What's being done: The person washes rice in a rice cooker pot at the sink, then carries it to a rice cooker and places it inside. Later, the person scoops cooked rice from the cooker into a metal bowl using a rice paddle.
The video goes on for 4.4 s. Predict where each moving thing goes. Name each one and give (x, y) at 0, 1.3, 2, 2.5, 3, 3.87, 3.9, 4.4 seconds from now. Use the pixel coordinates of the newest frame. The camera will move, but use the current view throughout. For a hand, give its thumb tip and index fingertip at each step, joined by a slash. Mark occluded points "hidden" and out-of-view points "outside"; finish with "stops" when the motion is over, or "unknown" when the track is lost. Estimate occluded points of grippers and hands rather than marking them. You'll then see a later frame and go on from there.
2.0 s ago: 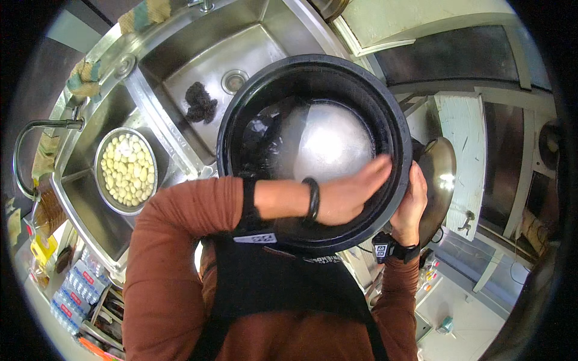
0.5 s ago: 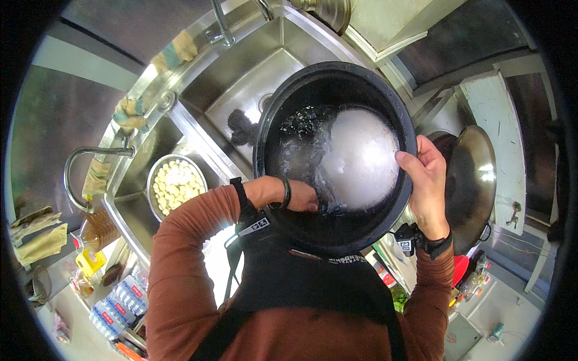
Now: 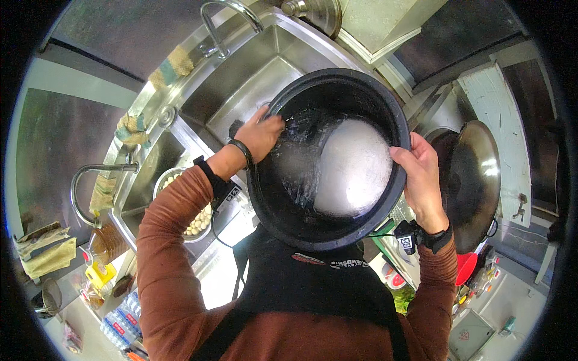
black rice cooker inner pot: (329, 160) (329, 158) (331, 158) (327, 158) (330, 159) (332, 106) (330, 102) (335, 77)
left hand: (269, 140)/(276, 130) (292, 121)/(301, 112) (255, 163)/(269, 157) (286, 196)/(286, 190) (283, 183)/(287, 175) (306, 156)/(295, 141) (311, 154)/(300, 139) (343, 138)/(336, 123)
right hand: (393, 148)/(390, 139) (390, 152)/(387, 142) (392, 151)/(390, 143) (389, 151)/(386, 140) (393, 155)/(391, 145) (347, 49)/(350, 50) (335, 40)/(340, 42) (281, 18)/(297, 16)

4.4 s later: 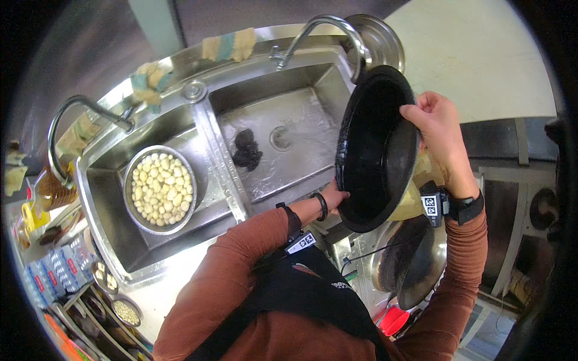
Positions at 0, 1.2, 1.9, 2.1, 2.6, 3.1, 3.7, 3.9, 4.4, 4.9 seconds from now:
black rice cooker inner pot: (384, 153) (399, 226) (398, 219) (384, 217) (360, 215) (341, 213) (328, 230) (308, 236) (252, 272) (210, 284)
left hand: (349, 194)/(345, 177) (332, 202)/(330, 183) (330, 172)/(330, 150) (344, 176)/(346, 163) (320, 170)/(318, 161) (293, 178)/(289, 170) (267, 229)/(258, 217) (242, 248)/(230, 239) (196, 291)/(187, 284) (167, 304)/(159, 296)
right hand: (405, 107)/(418, 117) (426, 266)/(434, 256) (434, 266)/(439, 260) (419, 257)/(422, 249) (395, 252)/(397, 247) (392, 239)/(394, 230) (395, 227)/(394, 220) (381, 222)/(380, 214) (334, 236)/(333, 230) (286, 248)/(282, 239)

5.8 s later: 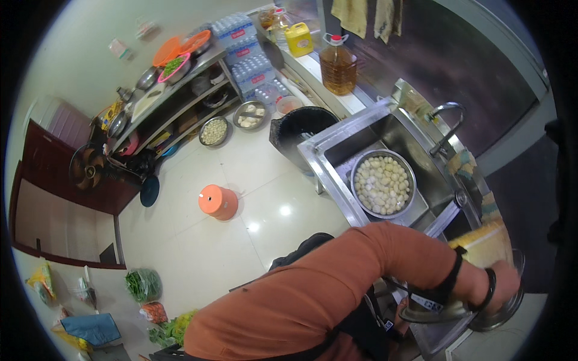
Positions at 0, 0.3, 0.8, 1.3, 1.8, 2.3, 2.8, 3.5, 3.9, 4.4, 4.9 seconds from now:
black rice cooker inner pot: (465, 271) (445, 259) (421, 255) (403, 244) (316, 192) (236, 171) (219, 148) (210, 135) (189, 133) (184, 127) (144, 138)
left hand: (492, 299)/(497, 293) (470, 270)/(479, 254) (390, 232)/(395, 208) (352, 237)/(355, 211) (262, 201)/(261, 184) (201, 190)/(201, 181) (188, 180)/(185, 172) (181, 157)/(179, 153) (169, 157)/(170, 154) (166, 147)/(167, 147) (141, 165)/(140, 168)
right hand: (415, 302)/(410, 296) (430, 310)/(427, 302) (447, 304)/(451, 294) (452, 280)/(456, 266) (383, 213)/(385, 197) (281, 168)/(280, 156) (263, 142)/(262, 131) (247, 117)/(244, 114) (212, 102)/(211, 104) (199, 95)/(202, 98) (149, 115)/(152, 116)

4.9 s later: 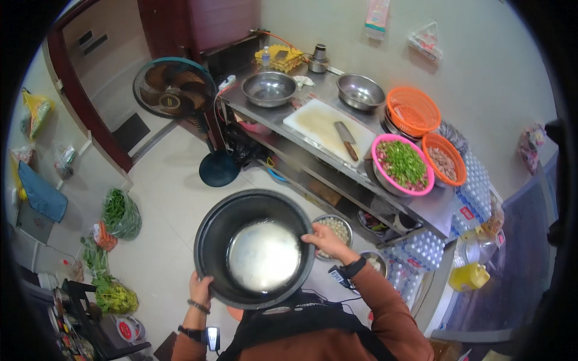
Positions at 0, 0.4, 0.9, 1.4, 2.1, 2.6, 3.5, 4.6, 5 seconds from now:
black rice cooker inner pot: (256, 250) (218, 218) (209, 185) (149, 186) (119, 146) (125, 117) (137, 80) (152, 49) (155, 49)
left hand: (211, 278)/(207, 268) (188, 254)/(183, 249) (181, 220)/(179, 214) (135, 224)/(135, 223) (104, 161)/(102, 162) (110, 129)/(110, 128) (124, 89)/(123, 90) (142, 54)/(141, 56) (145, 53)/(143, 56)
right hand: (304, 237)/(305, 236) (243, 194)/(249, 196) (236, 159)/(243, 162) (167, 156)/(172, 161) (166, 152)/(169, 155) (152, 133)/(154, 136) (147, 85)/(148, 87) (166, 54)/(167, 56) (169, 52)/(169, 53)

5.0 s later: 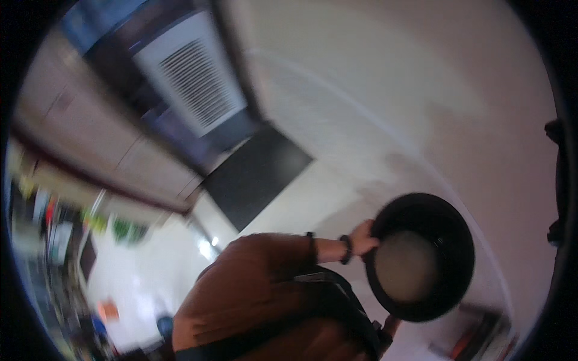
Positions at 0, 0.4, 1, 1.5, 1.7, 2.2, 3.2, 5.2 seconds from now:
black rice cooker inner pot: (418, 257) (419, 348) outside (481, 357) (490, 354) hidden hidden (495, 360)
left hand: (377, 241)/(377, 227) (427, 319)/(431, 315) (467, 348)/(469, 347) (487, 332)/(489, 331) (492, 332)/(494, 330) (509, 333)/(508, 334) unknown
right hand: (392, 306)/(390, 305) (396, 341)/(394, 339) outside outside outside unknown

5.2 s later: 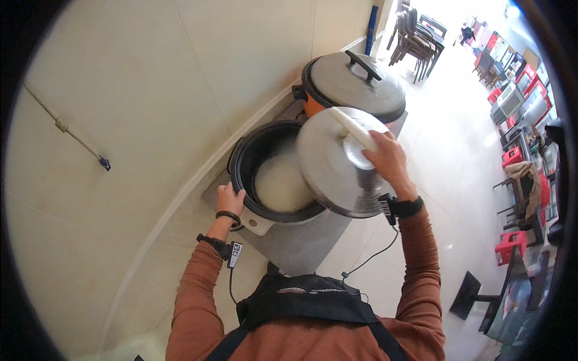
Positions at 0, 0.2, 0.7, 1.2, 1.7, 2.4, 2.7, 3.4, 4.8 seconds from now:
black rice cooker inner pot: (278, 173) (266, 186) (285, 184) (285, 184) (285, 184) (285, 184) (285, 184) hidden hidden
metal lid with white handle: (349, 162) (306, 158) (286, 164) (288, 165) (288, 165) (288, 165) (288, 165) hidden hidden
left hand: (241, 190)/(231, 184) (243, 194)/(237, 185) (242, 197)/(237, 187) (227, 177)/(226, 164) (367, 247)/(373, 240) (369, 336)/(374, 336) (352, 341)/(356, 341) outside outside
right hand: (368, 151)/(373, 133) (319, 150)/(320, 132) (293, 163)/(295, 150) (339, 212)/(347, 199) outside unknown

